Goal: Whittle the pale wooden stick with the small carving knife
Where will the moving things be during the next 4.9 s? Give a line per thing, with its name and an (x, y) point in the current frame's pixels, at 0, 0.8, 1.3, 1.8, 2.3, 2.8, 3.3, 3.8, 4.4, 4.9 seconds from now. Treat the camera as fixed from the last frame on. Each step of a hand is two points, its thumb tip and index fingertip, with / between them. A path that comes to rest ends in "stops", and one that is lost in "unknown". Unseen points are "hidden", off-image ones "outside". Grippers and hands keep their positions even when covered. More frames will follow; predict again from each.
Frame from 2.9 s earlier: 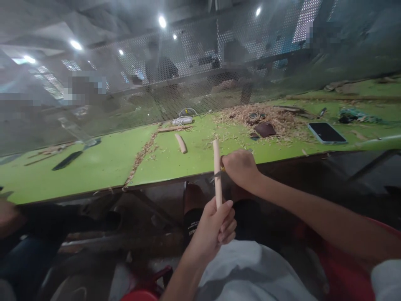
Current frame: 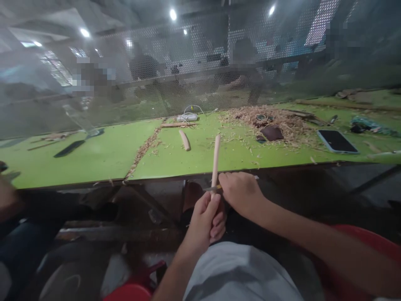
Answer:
pale wooden stick: (214, 180) (206, 179) (220, 189) (214, 186) (211, 188) (206, 185) (204, 182) (216, 194) (214, 189) (230, 201)
small carving knife: (226, 186) (217, 171) (245, 126) (222, 181) (223, 174) (218, 166) (215, 162) (219, 172) (225, 185) (242, 144)
left hand: (222, 193)/(217, 205) (220, 184)/(210, 196) (229, 201)/(220, 214) (224, 194)/(216, 206) (225, 193)/(216, 206) (220, 191)/(209, 203) (217, 190)/(206, 203) (230, 207)/(220, 219) (231, 196)/(220, 206) (243, 210)/(233, 217)
right hand: (225, 180)/(225, 185) (214, 164)/(215, 168) (244, 125)/(244, 128) (222, 177)/(222, 181) (221, 168)/(220, 171) (214, 160)/(214, 163) (211, 158)/(211, 161) unknown

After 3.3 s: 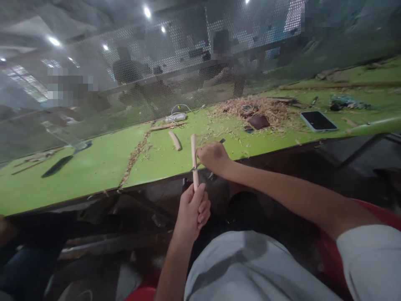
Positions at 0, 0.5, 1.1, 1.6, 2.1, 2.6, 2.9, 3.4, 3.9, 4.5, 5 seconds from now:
pale wooden stick: (195, 177) (209, 187) (206, 182) (223, 191) (211, 180) (201, 179) (196, 179) (192, 180) (210, 189) (204, 182) (203, 186)
small carving knife: (206, 157) (211, 166) (219, 177) (231, 136) (223, 178) (216, 172) (210, 166) (205, 161) (211, 166) (219, 172) (215, 154)
left hand: (209, 183)/(200, 197) (223, 197)/(216, 209) (223, 186)/(215, 197) (235, 197)/(228, 205) (224, 186)/(217, 199) (216, 183)/(210, 194) (211, 181)/(203, 194) (206, 181)/(198, 193) (224, 198)/(219, 210) (218, 189)/(211, 202) (216, 187)/(210, 200)

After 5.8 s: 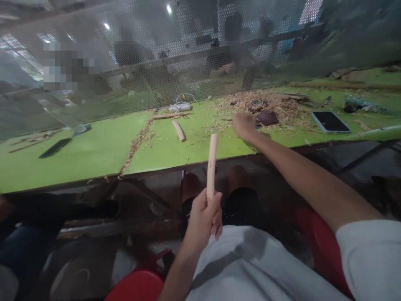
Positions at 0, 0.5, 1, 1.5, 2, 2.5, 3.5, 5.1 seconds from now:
pale wooden stick: (211, 184) (208, 175) (193, 174) (207, 178) (201, 173) (192, 173) (211, 178) (203, 181)
small carving knife: (239, 120) (221, 170) (206, 161) (230, 126) (215, 165) (206, 161) hidden (214, 135)
left hand: (226, 193)/(219, 201) (222, 182)/(215, 191) (208, 176)/(202, 188) (220, 181)/(213, 193) (215, 176)/(210, 188) (207, 174)/(202, 187) (221, 183)/(214, 195) (215, 181)/(208, 194)
right hand: (235, 122)/(235, 123) (217, 168)/(216, 172) (202, 157)/(202, 161) (225, 127)/(227, 129) (211, 163)/(211, 166) (200, 157)/(201, 161) unknown

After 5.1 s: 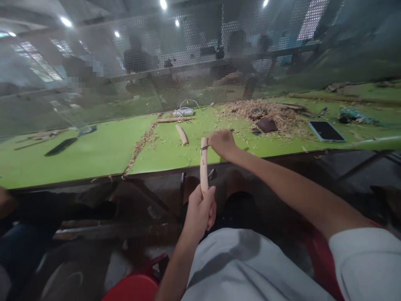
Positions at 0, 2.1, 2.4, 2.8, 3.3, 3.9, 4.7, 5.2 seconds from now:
pale wooden stick: (204, 182) (207, 186) (204, 188) (206, 193) (200, 192) (213, 200) (209, 200) (198, 197)
small carving knife: (216, 140) (220, 129) (233, 131) (222, 151) (217, 147) (222, 163) (216, 160) (204, 150)
left hand: (216, 182)/(209, 195) (219, 191)/(213, 204) (213, 194)/(209, 206) (218, 197)/(213, 210) (212, 193)/(208, 209) (223, 191)/(223, 187) (213, 176)/(209, 195) (199, 171)/(197, 189)
right hand: (211, 144)/(211, 146) (220, 127)/(220, 133) (229, 130)/(232, 136) (220, 151)/(219, 154) (215, 146)/(213, 149) (218, 166)/(214, 170) (211, 155)/(211, 159) (197, 149)/(198, 153)

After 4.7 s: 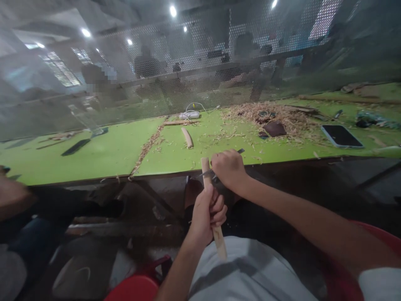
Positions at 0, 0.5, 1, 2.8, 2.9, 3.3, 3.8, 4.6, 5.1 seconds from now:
pale wooden stick: (212, 207) (202, 204) (194, 204) (184, 211) (198, 226) (190, 190) (203, 197) (223, 196) (216, 186)
small carving knife: (221, 165) (208, 154) (227, 128) hidden hidden (226, 168) (249, 175) (256, 163) (229, 200)
left hand: (216, 183)/(212, 202) (203, 176)/(200, 195) (200, 182)/(197, 203) (192, 186)/(187, 203) (190, 188)/(186, 207) (181, 170)/(189, 182) (204, 207)/(202, 203) (223, 209)/(221, 220) (230, 203)/(226, 205)
right hand: (216, 159)/(215, 164) (202, 153)/(203, 157) (223, 131)/(226, 132) unknown

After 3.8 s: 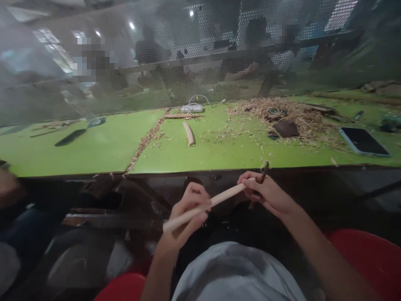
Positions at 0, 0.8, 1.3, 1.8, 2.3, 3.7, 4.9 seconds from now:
pale wooden stick: (205, 207) (228, 206) (221, 194) (214, 190) (219, 192) (217, 184) (217, 189)
small carving knife: (259, 183) (269, 170) (234, 208) (229, 186) (255, 132) (247, 131) (230, 151)
left hand: (206, 221)/(205, 216) (227, 222)/(224, 233) (238, 218)/(231, 217) (233, 212)/(220, 216) (238, 220)/(228, 229) (225, 170)/(225, 177) (223, 167)/(218, 177)
right hand: (241, 181)/(241, 186) (250, 162)/(249, 160) (236, 199)/(233, 206) (226, 178)/(224, 182) (243, 133)/(248, 144) (234, 133)/(237, 141) (226, 146)/(226, 150)

